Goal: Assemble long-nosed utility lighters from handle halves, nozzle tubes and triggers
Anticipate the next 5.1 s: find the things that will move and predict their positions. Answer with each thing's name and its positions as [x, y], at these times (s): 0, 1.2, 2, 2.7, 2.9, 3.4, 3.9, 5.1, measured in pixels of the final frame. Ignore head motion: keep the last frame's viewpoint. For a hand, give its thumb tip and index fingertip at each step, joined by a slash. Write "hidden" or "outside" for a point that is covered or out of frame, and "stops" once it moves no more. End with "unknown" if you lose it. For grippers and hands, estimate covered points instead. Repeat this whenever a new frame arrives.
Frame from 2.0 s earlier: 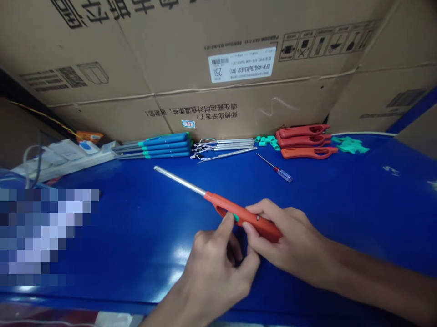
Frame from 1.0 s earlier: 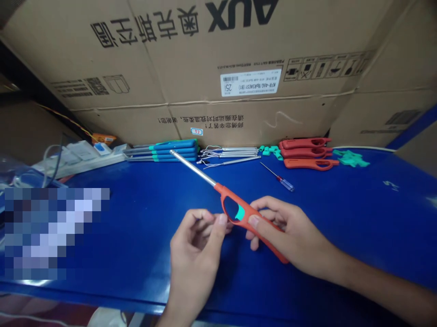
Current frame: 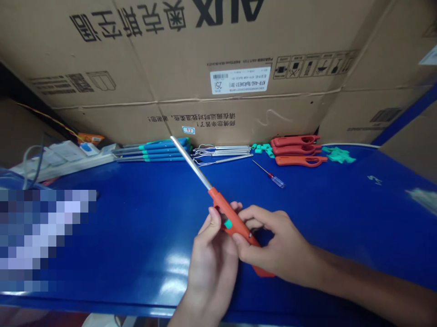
orange long-nosed lighter: [222, 204] [225, 198] [237, 204] [235, 205] [238, 206] [232, 205] [229, 205] [227, 204]
left hand: [220, 202]/[232, 203] [231, 206]/[265, 220] [237, 206]/[232, 214] [241, 219]/[240, 212] [237, 213]/[239, 212] [234, 215]/[237, 217] [236, 216]/[237, 218] [224, 197]/[226, 194]
right hand: [239, 241]/[232, 234] [245, 228]/[236, 228] [253, 211]/[250, 202] [249, 204]/[253, 203] [248, 199]/[253, 207] [268, 150]/[265, 148] [259, 150]/[259, 149] [241, 217]/[234, 197]

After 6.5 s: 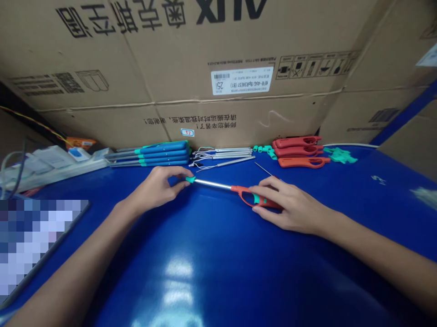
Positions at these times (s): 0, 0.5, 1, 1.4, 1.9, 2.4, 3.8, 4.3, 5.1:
orange long-nosed lighter: [244, 191] [258, 200] [262, 202] [262, 200] [262, 200] [261, 202] [257, 208] [261, 211] [255, 219]
green plastic nozzle collar: [190, 180] [201, 188] [205, 192] [207, 189] [205, 186] [203, 190] [210, 196] [218, 204] [234, 215]
left hand: [190, 182]/[193, 179] [201, 191]/[206, 189] [206, 194]/[209, 191] [210, 187]/[213, 185] [212, 187]/[211, 184] [212, 186]/[205, 197] [218, 204]/[216, 195] [223, 209]/[224, 204] [237, 216]/[237, 211]
right hand: [257, 206]/[247, 192] [263, 201]/[261, 206] [264, 206]/[267, 213] [265, 203]/[270, 210] [265, 203]/[270, 214] [264, 205]/[269, 216] [260, 213]/[262, 219] [260, 212]/[277, 231] [254, 220]/[280, 230]

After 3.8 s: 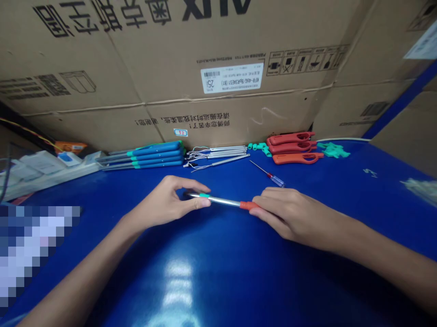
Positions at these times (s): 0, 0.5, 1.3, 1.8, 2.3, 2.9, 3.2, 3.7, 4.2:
orange long-nosed lighter: [251, 206] [255, 209] [250, 216] [249, 222] [250, 226] [248, 231] [248, 232] stops
green plastic nozzle collar: [204, 196] [213, 203] [229, 214] [240, 222] [244, 226] [243, 231] stops
left hand: [212, 204]/[211, 195] [217, 208]/[219, 203] [231, 214]/[232, 210] [244, 224]/[240, 220] [242, 224]/[237, 231] [236, 227]/[238, 238] [234, 228]/[240, 238] [238, 227]/[243, 237] [241, 229]/[241, 243]
right hand: [254, 211]/[257, 217] [254, 210]/[272, 228] [248, 217]/[274, 226] [246, 220]/[272, 230] [247, 223]/[272, 232] [246, 226]/[268, 240] [244, 227]/[269, 238] [245, 226]/[269, 238] [247, 227]/[262, 248]

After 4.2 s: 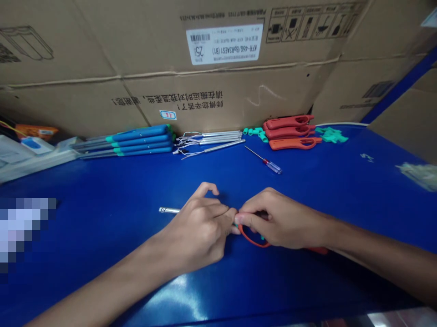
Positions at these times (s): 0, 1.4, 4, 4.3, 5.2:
orange long-nosed lighter: [241, 223] [223, 193] [196, 201] [197, 209] [188, 214]
green plastic nozzle collar: [235, 223] [209, 195] hidden hidden hidden
small metal screw: hidden hidden hidden [255, 201] [243, 205]
left hand: [233, 218]/[233, 232] [217, 200]/[212, 196] [224, 208]/[234, 198] [225, 219]/[236, 204] [236, 217]/[233, 198]
right hand: [239, 217]/[255, 237] [248, 201]/[244, 204] unknown

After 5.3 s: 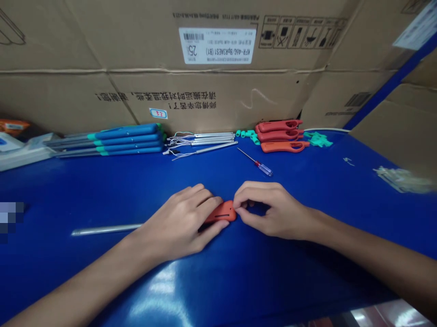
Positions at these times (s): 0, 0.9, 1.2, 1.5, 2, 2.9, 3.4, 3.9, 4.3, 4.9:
orange long-nosed lighter: [178, 218] [176, 220] [176, 220] [177, 220] [176, 220] [171, 239] [173, 233] [173, 235] [172, 243] [179, 231]
left hand: [226, 221]/[224, 208] [226, 221]/[224, 209] [226, 221]/[223, 209] [226, 220]/[223, 209] [227, 221]/[223, 209] [228, 217]/[219, 216] [228, 219]/[220, 216] [230, 219]/[220, 217] [233, 219]/[222, 218] [232, 227]/[235, 205]
right hand: [240, 209]/[236, 215] [241, 217]/[232, 223] [240, 217]/[232, 222] [240, 219]/[230, 222] [237, 214]/[237, 221] [234, 210]/[240, 219] [236, 208]/[242, 214] [236, 210]/[238, 213] [237, 211]/[240, 215] [251, 173]/[257, 174]

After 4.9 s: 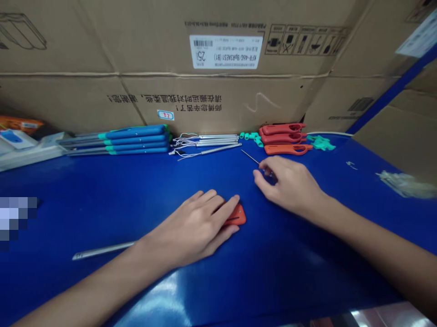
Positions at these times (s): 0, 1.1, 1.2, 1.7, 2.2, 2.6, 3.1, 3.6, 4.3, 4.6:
orange long-nosed lighter: [186, 229] [186, 203] [186, 202] [210, 202] [199, 204] [203, 215] stops
green plastic nozzle collar: hidden [170, 205] [170, 205] [195, 203] [184, 207] [186, 216] stops
purple-handled screwdriver: [263, 166] [241, 169] [246, 171] [256, 167] [274, 175] [284, 178] [283, 184] [282, 184] [273, 185] [272, 182]
left hand: [237, 226]/[239, 205] [230, 214]/[240, 207] [231, 214]/[240, 207] [257, 216]/[263, 210] [247, 214]/[257, 204] [254, 222]/[260, 214] stops
right hand: [256, 174]/[261, 175] [240, 176]/[240, 163] [242, 180]/[242, 171] [250, 178]/[253, 174] [257, 184]/[263, 180] [266, 194]/[276, 187] [265, 195]/[269, 191] [265, 195]/[270, 190] [263, 199]/[255, 198] [261, 199]/[258, 202]

